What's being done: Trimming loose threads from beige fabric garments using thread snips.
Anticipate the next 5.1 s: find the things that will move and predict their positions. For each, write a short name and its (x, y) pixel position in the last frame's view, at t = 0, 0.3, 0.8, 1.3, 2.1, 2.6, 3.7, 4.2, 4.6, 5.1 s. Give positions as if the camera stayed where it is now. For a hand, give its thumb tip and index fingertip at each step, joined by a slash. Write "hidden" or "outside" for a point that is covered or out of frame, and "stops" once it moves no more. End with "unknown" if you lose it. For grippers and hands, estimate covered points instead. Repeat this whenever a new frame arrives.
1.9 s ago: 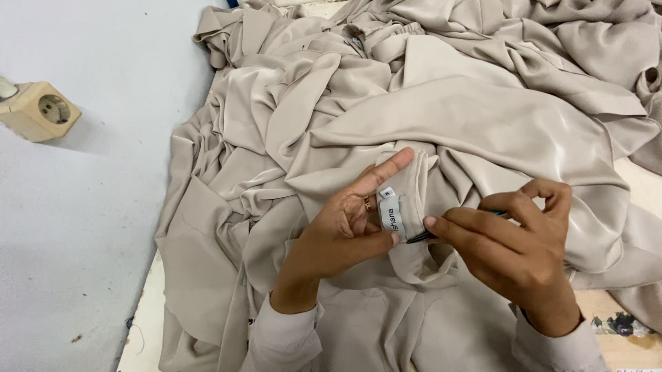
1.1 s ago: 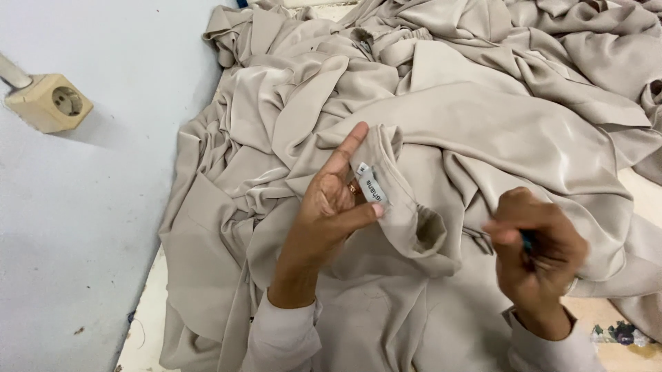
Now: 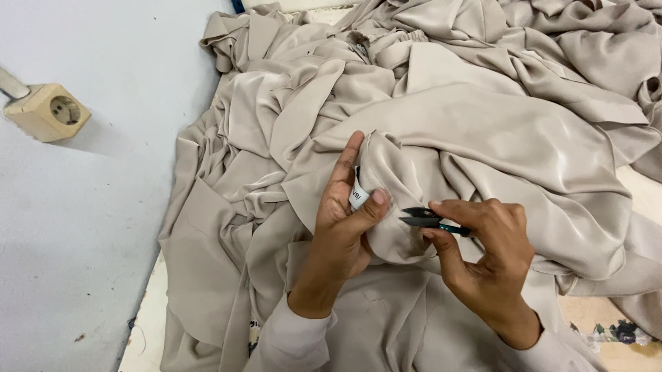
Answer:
black and teal thread snips: (437, 221) (439, 220) (439, 220) (484, 252) (568, 200) (455, 234) (466, 257) (534, 274) (654, 191) (515, 230)
beige satin garment: (398, 238) (401, 238) (405, 239) (416, 276) (429, 232) (407, 224) (420, 238) (422, 237) (400, 230) (405, 233)
left hand: (384, 191)/(359, 134) (386, 193)/(358, 136) (395, 199)/(342, 128) (426, 274)/(428, 205) (389, 187)/(403, 159) (357, 160)/(336, 142) (412, 202)/(374, 157) (411, 199)/(374, 156) (352, 171)/(328, 149) (400, 207)/(365, 124)
right hand: (428, 223)/(436, 211) (431, 218)/(440, 213) (434, 215)/(441, 211) (448, 277)/(433, 216) (505, 181)/(543, 152) (481, 201)/(463, 202) (464, 211)/(465, 208) (496, 224)/(497, 221) (632, 194)/(632, 175) (465, 200)/(469, 193)

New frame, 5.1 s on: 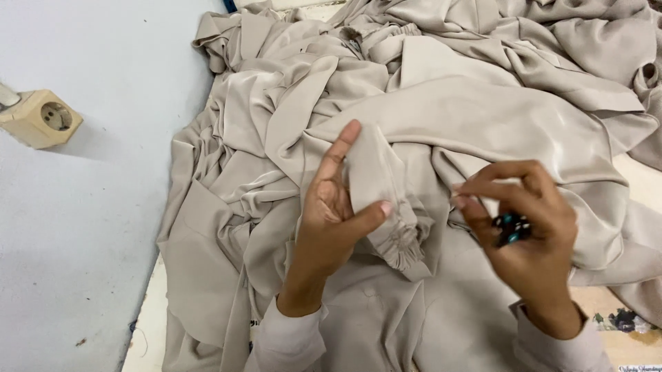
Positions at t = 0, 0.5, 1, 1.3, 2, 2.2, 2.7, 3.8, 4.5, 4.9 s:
black and teal thread snips: (510, 227) (501, 255) (454, 222) (457, 242) (508, 243) (493, 270) (464, 215) (472, 237) (439, 229) (479, 254)
beige satin garment: (398, 232) (401, 235) (396, 231) (401, 232) (407, 229) (398, 232) (398, 228) (408, 233) (395, 218) (414, 215)
left hand: (392, 207)/(355, 123) (399, 216)/(375, 132) (392, 206)/(350, 129) (411, 219)/(367, 138) (417, 224)/(381, 136) (404, 208)/(363, 128) (392, 199)/(342, 129) (404, 218)/(367, 134) (364, 183)/(323, 136) (407, 206)/(431, 266)
right hand: (459, 198)/(462, 190) (455, 224)/(467, 216) (438, 218)/(451, 212) (454, 229)/(437, 200) (491, 218)/(476, 233) (466, 252)/(457, 259) (443, 220)/(461, 202) (445, 227)/(458, 193) (437, 203)/(449, 201) (464, 219)/(490, 219)

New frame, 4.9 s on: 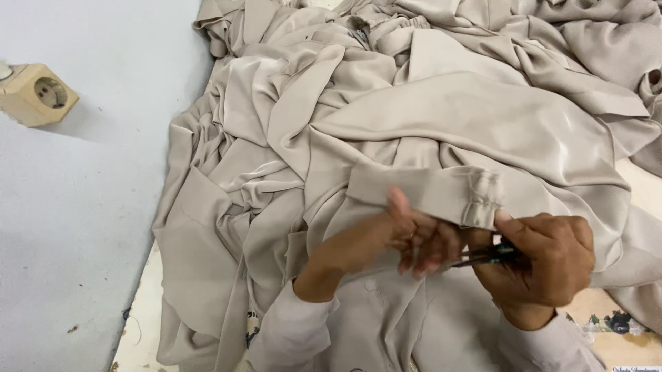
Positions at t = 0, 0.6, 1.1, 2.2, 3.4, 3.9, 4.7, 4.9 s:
black and teal thread snips: (490, 254) (482, 260) (499, 218) (484, 213) (483, 217) (477, 210) (523, 254) (541, 269)
left hand: (423, 203)/(444, 264) (430, 200)/(437, 188) (402, 178)/(410, 140) (414, 187)/(423, 193) (412, 188)/(430, 168) (412, 189)/(430, 165) (427, 196)/(451, 193) (424, 194)/(437, 196)
right hand: (477, 218)/(503, 218) (452, 223)/(476, 204) (471, 218)/(496, 192) (467, 202)/(492, 196) (467, 209)/(489, 199) (475, 205)/(492, 199) (504, 236)/(483, 245) (482, 269)/(491, 239)

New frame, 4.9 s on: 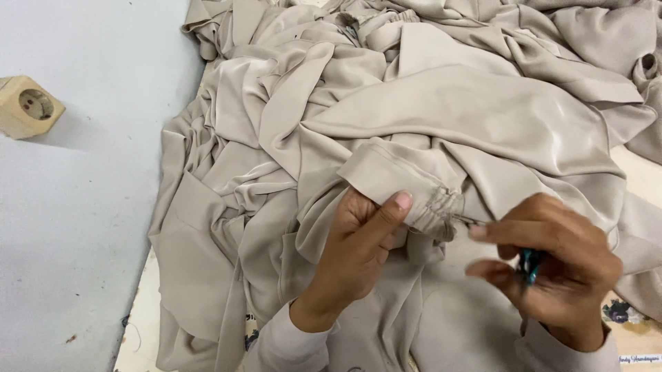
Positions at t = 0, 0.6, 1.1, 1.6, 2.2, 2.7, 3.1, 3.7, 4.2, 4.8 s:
black and teal thread snips: (528, 266) (499, 253) (514, 213) (486, 209) (483, 212) (480, 212) (451, 256) (492, 220) (459, 227) (445, 236)
left hand: (407, 193)/(421, 194) (434, 207)/(423, 184) (404, 193)/(401, 171) (401, 195)/(400, 180) (402, 195)/(408, 197) (397, 198)/(400, 178) (412, 205)/(417, 189) (400, 195)/(397, 194) (404, 198)/(403, 179) (403, 199)/(400, 172)
right hand: (469, 267)/(478, 236) (480, 233)/(464, 232) (481, 221)/(514, 186) (472, 203)/(493, 192) (471, 206)/(483, 199) (472, 200)/(487, 200) (491, 234)/(451, 217) (476, 217)/(495, 204) (458, 216)/(470, 214) (445, 229)/(458, 221)

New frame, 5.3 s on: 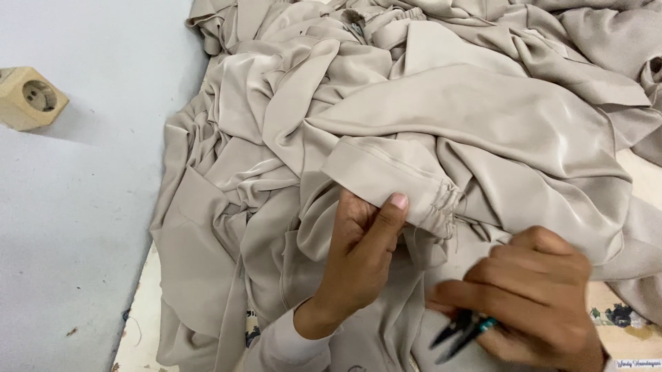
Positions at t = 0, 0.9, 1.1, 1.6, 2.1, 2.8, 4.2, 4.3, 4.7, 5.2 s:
black and teal thread snips: (465, 331) (461, 240) (515, 256) (514, 310) (507, 343) (464, 227) (513, 272) (521, 299) (509, 230) (505, 240)
left hand: (399, 195)/(398, 189) (402, 199)/(392, 186) (416, 202)/(397, 180) (403, 194)/(383, 151) (404, 194)/(379, 145) (413, 204)/(390, 161) (449, 224)/(425, 181) (425, 208)/(398, 150) (412, 212)/(387, 140) (430, 226)/(408, 157)
right hand: (451, 299)/(440, 277) (482, 244)/(475, 230) (471, 237)/(501, 214) (459, 293)/(473, 285) (483, 336)/(470, 337) (468, 218)/(481, 213) (494, 236)/(480, 248) (494, 263)/(477, 280) (473, 239)/(500, 224) (473, 245)/(489, 240)

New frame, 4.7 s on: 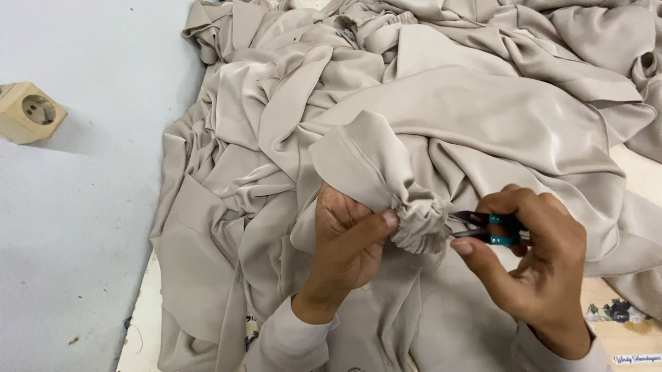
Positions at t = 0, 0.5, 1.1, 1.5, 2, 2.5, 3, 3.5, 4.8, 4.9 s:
black and teal thread snips: (490, 228) (485, 238) (487, 238) (501, 243) (430, 279) (503, 224) (495, 216) (424, 272) (445, 217) (446, 218)
beige satin garment: (401, 212) (406, 215) (400, 215) (400, 212) (391, 216) (407, 255) (405, 244) (401, 244) (397, 238) (397, 238)
left hand: (395, 213)/(370, 145) (412, 227)/(390, 160) (414, 230)/(382, 172) (402, 216)/(369, 154) (377, 197)/(343, 131) (411, 241)/(395, 210) (403, 203)/(394, 204) (409, 204)/(394, 222) (392, 196)/(388, 207) (394, 197)/(389, 210)
right hand: (455, 238)/(482, 222) (454, 244)/(472, 239) (454, 240)/(473, 243) (437, 265)/(478, 225) (431, 270)/(423, 235) (456, 217)/(450, 220) (452, 216)/(474, 186) (436, 227)/(427, 224) (433, 221)/(437, 205) (434, 219)/(439, 205)

